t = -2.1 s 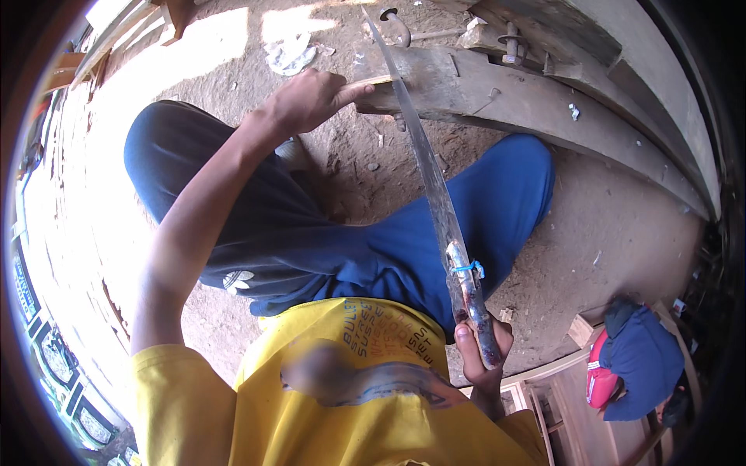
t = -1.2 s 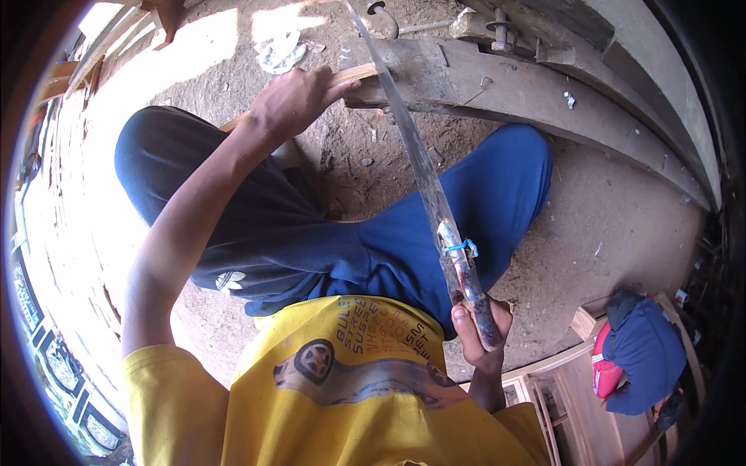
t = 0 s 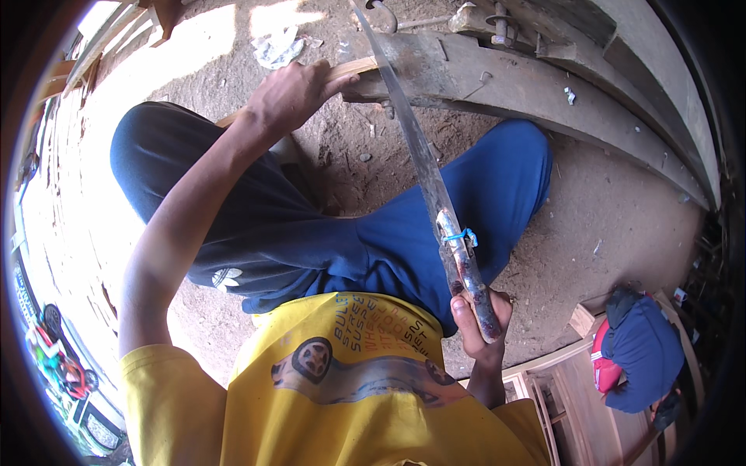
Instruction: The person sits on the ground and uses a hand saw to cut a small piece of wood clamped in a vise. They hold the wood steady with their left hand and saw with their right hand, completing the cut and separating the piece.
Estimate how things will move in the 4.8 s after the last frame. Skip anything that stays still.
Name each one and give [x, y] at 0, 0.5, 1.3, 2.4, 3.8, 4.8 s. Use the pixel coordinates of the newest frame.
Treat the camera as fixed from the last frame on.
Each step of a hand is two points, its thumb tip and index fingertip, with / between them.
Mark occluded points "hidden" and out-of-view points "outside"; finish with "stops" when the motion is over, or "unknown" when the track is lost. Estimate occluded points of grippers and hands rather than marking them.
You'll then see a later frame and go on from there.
hand saw with blue string: [430, 183] [428, 183] [448, 212] [457, 236] [423, 165] [427, 176]
thin wooden slat: [309, 83] [309, 84] [315, 64] [310, 62] [311, 72] [304, 71]
left hand: [348, 83]/[317, 84] [351, 80]/[317, 87] [333, 70]/[316, 63] [342, 52]/[300, 74] [336, 69]/[323, 75] [348, 63]/[316, 81]
right hand: [457, 301]/[459, 303] [453, 299]/[451, 299] [464, 328]/[468, 330] [472, 347]/[470, 336] [442, 276]/[445, 282] [453, 286]/[456, 293]

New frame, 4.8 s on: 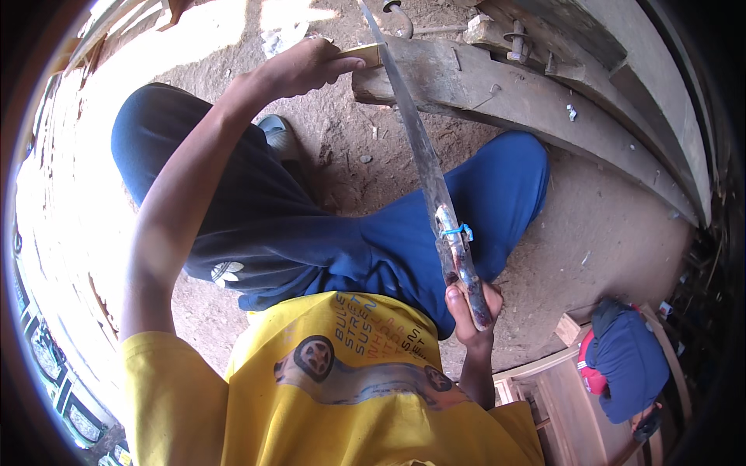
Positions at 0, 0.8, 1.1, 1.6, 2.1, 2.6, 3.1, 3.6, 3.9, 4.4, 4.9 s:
hand saw with blue string: [431, 181] [446, 199] [421, 172] [430, 136] [422, 131] [413, 127] [407, 140] [409, 135] [411, 145] [410, 139] [414, 148]
left hand: [361, 63]/[326, 77] [355, 72]/[337, 70] [355, 73]/[332, 73] [374, 75]/[344, 65] [391, 64]/[351, 82] [386, 63]/[342, 86] [386, 64]/[336, 87] [379, 65]/[336, 85] stops
right hand: [452, 289]/[455, 296] [472, 317]/[472, 314] [449, 286]/[450, 288] [445, 229]/[445, 233] [433, 220]/[434, 226] [422, 215]/[423, 221] [409, 230]/[411, 239] [416, 225]/[421, 241] [421, 234]/[423, 246] [421, 232]/[424, 247] [425, 240]/[429, 252]

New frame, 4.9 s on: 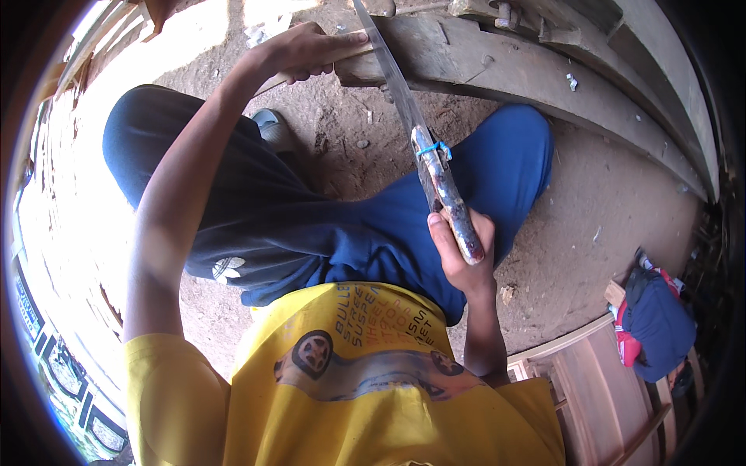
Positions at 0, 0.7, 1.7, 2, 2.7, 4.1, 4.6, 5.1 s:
hand saw with blue string: [414, 121] [407, 122] [409, 121] [411, 141] [417, 147] [406, 138] [392, 143] [399, 109]
thin wooden slat: [308, 59] [306, 59] [307, 60] [304, 61] [304, 59] [289, 57] [281, 55] [289, 53]
left hand: [368, 41]/[322, 68] [364, 39]/[318, 69] [366, 43]/[320, 72] [365, 40]/[318, 69] [364, 36]/[317, 66] [347, 59]/[300, 72] [346, 48]/[296, 67] [352, 50]/[304, 65]
right hand: [434, 218]/[439, 231] [425, 220]/[432, 234] [426, 215]/[432, 231] [424, 233]/[427, 243] [438, 243]/[440, 255] [429, 239]/[437, 252] [422, 240]/[430, 256] [424, 204]/[431, 219]

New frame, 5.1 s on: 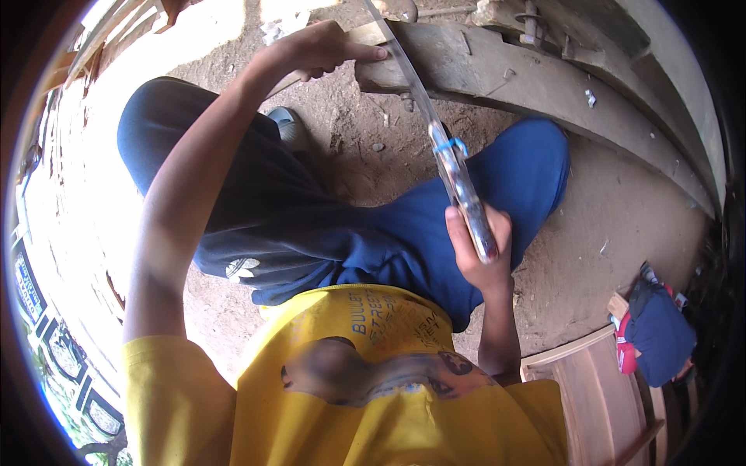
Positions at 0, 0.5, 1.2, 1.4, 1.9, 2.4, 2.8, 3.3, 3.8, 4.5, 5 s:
hand saw with blue string: [432, 120] [441, 154] [449, 146] [429, 117] [438, 153] [434, 141] [429, 117] [439, 158] [446, 160] [448, 171] [433, 148]
thin wooden slat: [321, 52] [318, 55] [318, 54] [320, 53] [310, 67] [316, 65] [319, 64] [314, 65] stops
left hand: [384, 56]/[334, 66] [379, 58]/[330, 66] [386, 63]/[332, 68] [388, 60]/[336, 66] [378, 44]/[334, 73] [385, 39]/[334, 74] [386, 41]/[337, 74] [382, 40]/[332, 74] [385, 38]/[337, 72] [385, 46]/[336, 78] [383, 46]/[337, 78]
right hand: [452, 213]/[457, 228] [459, 247]/[461, 256] [471, 242]/[468, 245] [449, 213]/[454, 231] [457, 250]/[461, 263] [449, 239]/[452, 250] [447, 225]/[455, 242] [453, 241]/[456, 256] [462, 255]/[465, 266] [463, 255]/[465, 268] [448, 233]/[453, 248]

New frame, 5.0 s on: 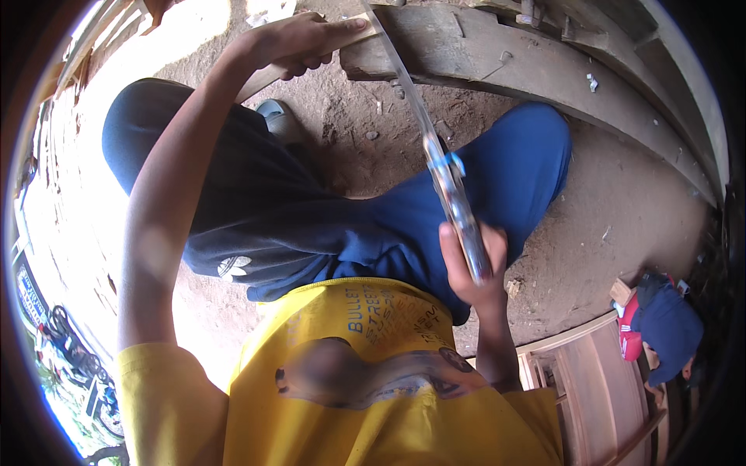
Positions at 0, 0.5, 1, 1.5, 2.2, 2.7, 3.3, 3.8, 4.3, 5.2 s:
hand saw with blue string: [428, 130] [422, 98] [430, 152] [446, 125] [446, 133] [435, 98] [445, 111] [434, 104] [423, 100] [407, 103]
thin wooden slat: [301, 51] [308, 51] [302, 55] [323, 48] [304, 44] [327, 42] [301, 40] [309, 32] [296, 41] [295, 44]
left hand: [372, 26]/[325, 61] [378, 24]/[325, 59] [371, 29]/[320, 59] [369, 19]/[326, 50] [348, 15]/[312, 45] [374, 17]/[335, 50] [350, 17]/[321, 45] [355, 18]/[317, 46] [341, 21]/[309, 33] [322, 19]/[299, 48]
right hand: [444, 221]/[450, 236] [435, 200]/[441, 217] [442, 240]/[440, 234] [447, 220]/[451, 228] [459, 244]/[463, 242] [436, 218]/[444, 215] [457, 223]/[461, 223] [446, 218]/[448, 217] [443, 202]/[445, 212] [420, 220]/[424, 231]

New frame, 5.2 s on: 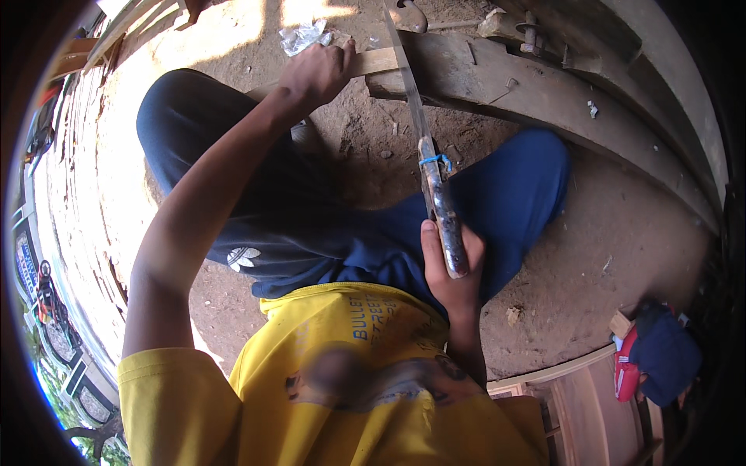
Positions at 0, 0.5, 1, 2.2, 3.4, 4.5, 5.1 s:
hand saw with blue string: [422, 132] [437, 187] [437, 150] [443, 133] [441, 159] [435, 147] [461, 146]
thin wooden slat: [329, 70] [334, 72] [327, 55] [321, 33] [313, 49] [314, 40] [335, 44]
left hand: [354, 50]/[332, 74] [355, 47]/[336, 69] [352, 36]/[334, 51] [342, 26]/[342, 18] [334, 42]/[340, 22] [342, 30]/[334, 21] [372, 50]/[345, 35]
right hand: [427, 237]/[430, 248] [439, 274]/[443, 289] [451, 258]/[454, 268] [451, 226]/[450, 237] [455, 256]/[455, 265] [444, 242]/[447, 258] [476, 248]/[480, 262]

